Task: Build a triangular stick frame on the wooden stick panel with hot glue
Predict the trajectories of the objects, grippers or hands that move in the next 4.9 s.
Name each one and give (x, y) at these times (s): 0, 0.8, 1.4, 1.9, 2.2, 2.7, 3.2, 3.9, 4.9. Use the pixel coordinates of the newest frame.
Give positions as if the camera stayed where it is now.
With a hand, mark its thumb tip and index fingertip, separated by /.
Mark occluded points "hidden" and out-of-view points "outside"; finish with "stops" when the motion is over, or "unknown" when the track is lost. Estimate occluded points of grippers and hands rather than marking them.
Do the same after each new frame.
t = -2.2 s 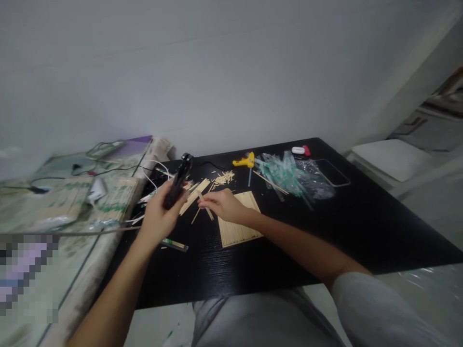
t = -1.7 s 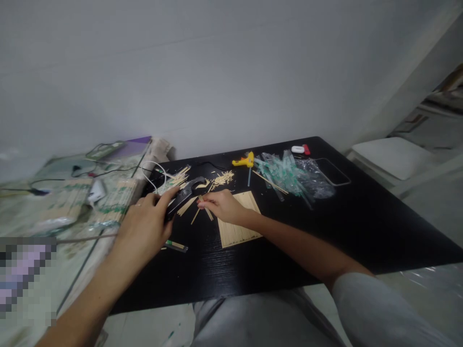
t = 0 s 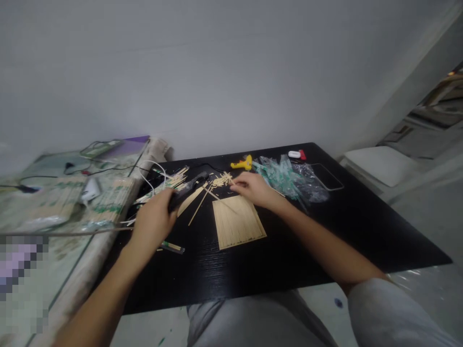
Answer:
black cutting pliers: (184, 192) (217, 206) (214, 208) (216, 206) (203, 201) (200, 200) (204, 194) (188, 197) (197, 201)
thin wooden stick: (223, 201) (251, 212) (272, 212) stops
thin wooden stick: (199, 206) (199, 206) (199, 206) (199, 206) (199, 206) (205, 207) (210, 208) (203, 209) (203, 209)
left hand: (179, 203)/(178, 197) (219, 210)/(211, 218) (220, 210)/(210, 219) (218, 210)/(209, 219) (206, 205)/(199, 210) (198, 209)/(195, 211) (210, 207)/(202, 216) (189, 205)/(183, 202) (195, 210)/(192, 213)
right hand: (232, 189)/(231, 190) (228, 206)/(230, 206) (227, 210)/(232, 213) (228, 209)/(231, 214) (229, 207)/(229, 213) (228, 209)/(228, 208) (227, 210)/(230, 211) (226, 212)/(230, 213) (229, 209)/(230, 210)

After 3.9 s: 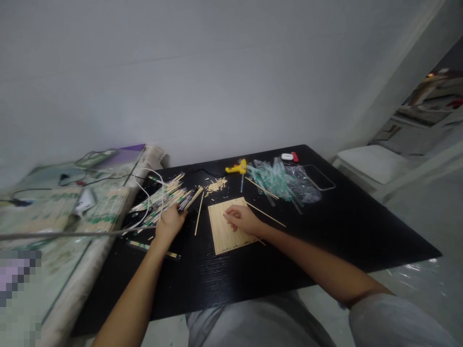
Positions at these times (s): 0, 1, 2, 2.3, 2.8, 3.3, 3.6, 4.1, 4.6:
black cutting pliers: (184, 203) (193, 206) (196, 200) (201, 203) (203, 207) stops
thin wooden stick: (245, 228) (245, 229) (237, 234) stops
thin wooden stick: hidden hidden (218, 206) (224, 203) (226, 204) (228, 211) (227, 212) (229, 216) (230, 216)
left hand: (185, 210)/(179, 209) (191, 215)/(188, 219) (205, 207)/(204, 216) (203, 209)/(202, 208) (205, 212)/(202, 214) (204, 212)/(201, 215) (205, 212)/(204, 210) (207, 212)/(203, 216) (204, 214)/(202, 218)
right hand: (221, 216)/(226, 217) (225, 213)/(225, 214) (229, 213)/(217, 203) (232, 210)/(220, 198) (233, 210)/(221, 200) (215, 202)/(215, 202) (212, 203)/(216, 203) stops

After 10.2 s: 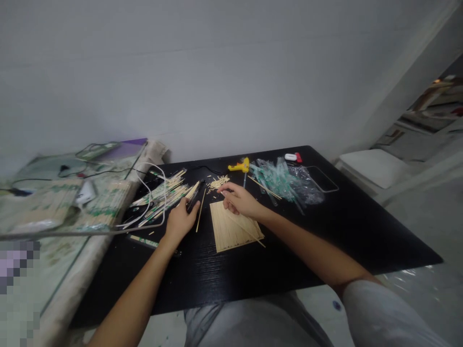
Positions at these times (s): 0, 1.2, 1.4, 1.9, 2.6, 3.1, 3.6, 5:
black cutting pliers: (193, 199) (181, 204) (186, 204) stops
thin wooden stick: (266, 212) (266, 212) (266, 212) (266, 212) (256, 225) (249, 222) (227, 183) (241, 185)
thin wooden stick: (247, 231) (247, 231) (247, 231) (247, 231) (247, 231) (248, 229) (224, 184) (211, 190)
thin wooden stick: (236, 214) (231, 220) (229, 214) (210, 206) (205, 197) (207, 203) (209, 170) (209, 171)
left hand: (197, 203)/(192, 204) (185, 207)/(171, 202) (193, 200)/(193, 199) (212, 211)/(210, 217) (205, 206)/(209, 207) (210, 208)/(210, 213) (221, 178)/(219, 177) (209, 178)/(206, 179)
right hand: (222, 192)/(219, 193) (220, 192)/(228, 190) (221, 189)/(229, 187) (228, 195)/(234, 187) (242, 210)/(240, 211) (233, 217)/(232, 220) (221, 182)/(219, 184) (234, 177)/(232, 179)

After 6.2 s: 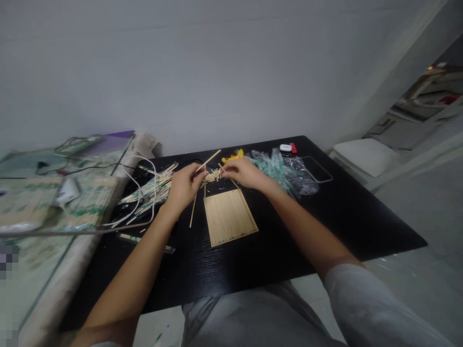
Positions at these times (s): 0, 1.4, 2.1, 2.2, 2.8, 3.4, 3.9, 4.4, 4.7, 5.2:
thin wooden stick: (205, 185) (209, 187) (210, 186) (209, 186) (209, 186) (210, 187) (213, 178) hidden hidden hidden
thin wooden stick: (203, 165) (208, 165) (209, 166) (209, 166) (209, 166) (214, 161) (218, 183) (219, 182) stops
left hand: (206, 173)/(204, 175) (214, 172)/(212, 173) (215, 174)/(214, 175) (215, 174)/(214, 175) (214, 175)/(214, 176) (215, 172)/(216, 176) (219, 188)/(221, 192) stops
right hand: (223, 175)/(222, 176) (221, 170)/(215, 164) stops

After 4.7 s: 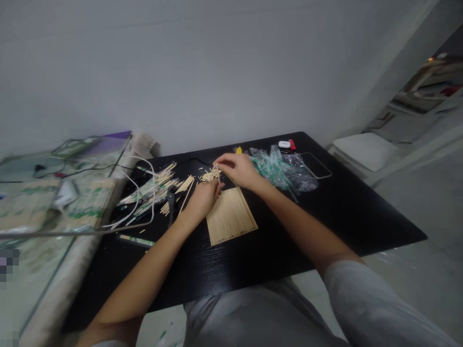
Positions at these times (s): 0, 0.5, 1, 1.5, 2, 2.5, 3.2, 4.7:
left hand: (220, 185)/(220, 192) (221, 187)/(220, 193) (219, 186)/(219, 192) (220, 186)/(219, 193) (215, 182)/(210, 188) (214, 174)/(214, 174) (213, 175)/(212, 176) (215, 172)/(211, 172)

